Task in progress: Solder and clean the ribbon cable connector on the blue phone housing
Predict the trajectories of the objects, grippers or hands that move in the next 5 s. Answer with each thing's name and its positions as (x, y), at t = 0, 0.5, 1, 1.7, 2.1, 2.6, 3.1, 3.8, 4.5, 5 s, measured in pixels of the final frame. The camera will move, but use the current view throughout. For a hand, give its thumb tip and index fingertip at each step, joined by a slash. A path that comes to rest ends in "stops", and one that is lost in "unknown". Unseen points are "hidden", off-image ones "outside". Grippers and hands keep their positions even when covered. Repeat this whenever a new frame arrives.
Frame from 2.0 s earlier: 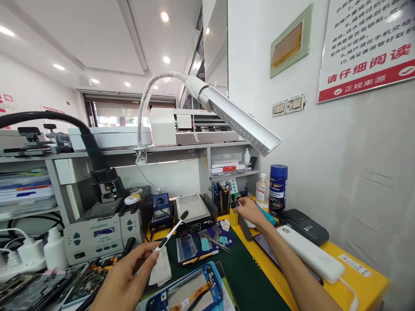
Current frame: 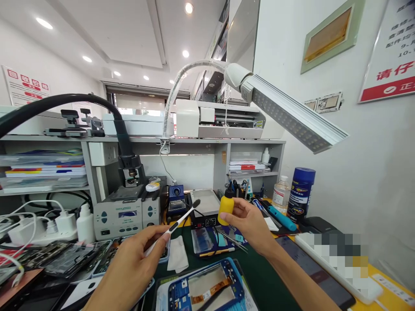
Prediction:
white toothbrush with black bristles: (172, 228) (171, 230) (173, 241) stops
small yellow squeeze bottle with black nozzle: (226, 208) (227, 215) (223, 219) (226, 218) (223, 221) (224, 220) (223, 220) (226, 218) (224, 221) (227, 218)
left hand: (172, 231)/(172, 230) (170, 232)/(171, 233) (166, 245)/(172, 247) (166, 245)/(172, 248) (168, 246)/(174, 247) (168, 246)/(173, 250) stops
right hand: (221, 210)/(219, 202) (222, 219)/(222, 209) (222, 224)/(220, 211) (225, 223)/(223, 211) (223, 225)/(220, 214) (224, 224)/(222, 213) (224, 223)/(221, 213) (225, 221)/(224, 212) (224, 224)/(221, 214) (227, 221)/(224, 211)

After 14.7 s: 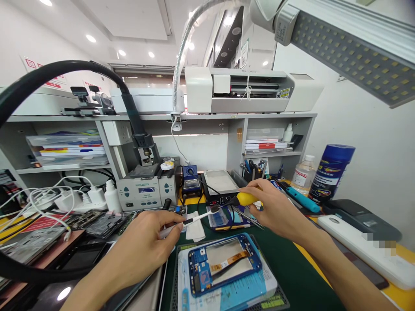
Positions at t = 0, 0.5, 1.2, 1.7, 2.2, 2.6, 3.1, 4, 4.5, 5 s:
left hand: (183, 223)/(188, 230) (183, 223)/(188, 228) (186, 226)/(191, 229) (184, 225)/(190, 231) (183, 224)/(188, 228) (184, 223)/(189, 228) (183, 223)/(189, 227) (182, 224)/(187, 230) (183, 223)/(188, 225) (185, 221)/(192, 219)

